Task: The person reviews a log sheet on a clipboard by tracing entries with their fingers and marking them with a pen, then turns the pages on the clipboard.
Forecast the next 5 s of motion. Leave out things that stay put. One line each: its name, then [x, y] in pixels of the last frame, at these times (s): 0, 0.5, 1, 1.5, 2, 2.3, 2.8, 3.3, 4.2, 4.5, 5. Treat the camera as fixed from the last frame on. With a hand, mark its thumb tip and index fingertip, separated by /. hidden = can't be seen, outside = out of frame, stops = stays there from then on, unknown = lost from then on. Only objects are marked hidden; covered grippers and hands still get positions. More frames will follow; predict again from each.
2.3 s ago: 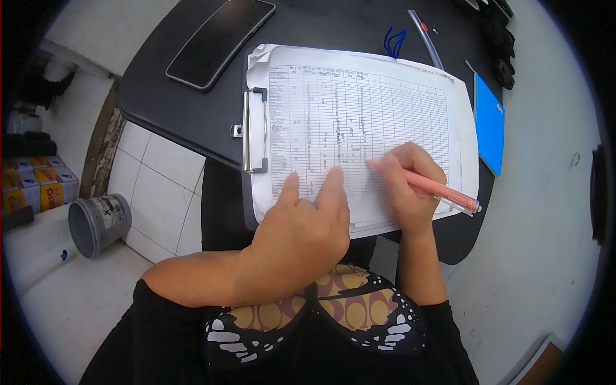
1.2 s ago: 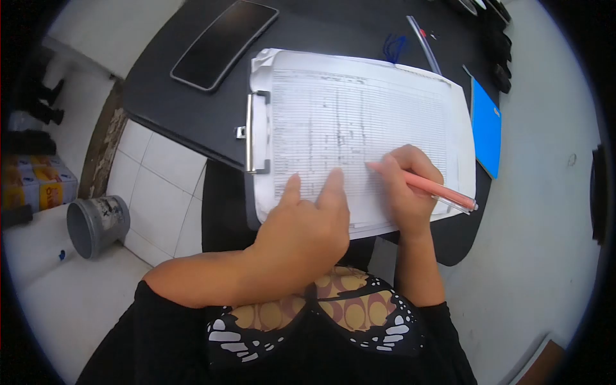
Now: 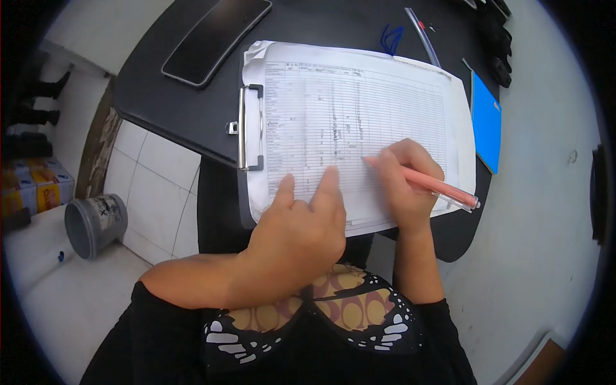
pink pen: [423, 179] [420, 186] [425, 181] [423, 181] [423, 184] [426, 183] [425, 186] [429, 171] [428, 193] stops
left hand: [325, 227]/[328, 194] [328, 229]/[327, 195] [323, 227]/[329, 194] [320, 225]/[327, 194] [327, 228]/[327, 195] [328, 229]/[328, 200] [329, 228]/[330, 198] [328, 224]/[331, 195] [322, 237]/[332, 207] [318, 238]/[330, 207] [323, 241]/[328, 210]
right hand: [377, 154]/[386, 169] [379, 156]/[387, 173] [382, 156]/[389, 174] [378, 157]/[387, 173] [378, 159]/[386, 175] [381, 159]/[387, 176] [382, 159]/[388, 177] [389, 148]/[392, 165] [390, 169]/[393, 185] [389, 168]/[390, 188] [385, 170]/[390, 189]

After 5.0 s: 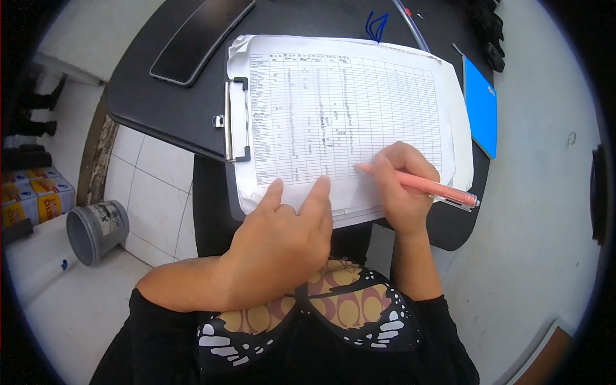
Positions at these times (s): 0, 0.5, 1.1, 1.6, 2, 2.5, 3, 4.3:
pink pen: [418, 182] [415, 183] [420, 188] [417, 188] [420, 189] [417, 190] [419, 190] [436, 173]
right hand: [373, 157]/[380, 176] [369, 157]/[378, 175] [374, 161]/[381, 178] [370, 161]/[380, 179] [377, 164]/[382, 181] [372, 164]/[382, 182] [373, 166]/[382, 184] [407, 152]/[409, 167]

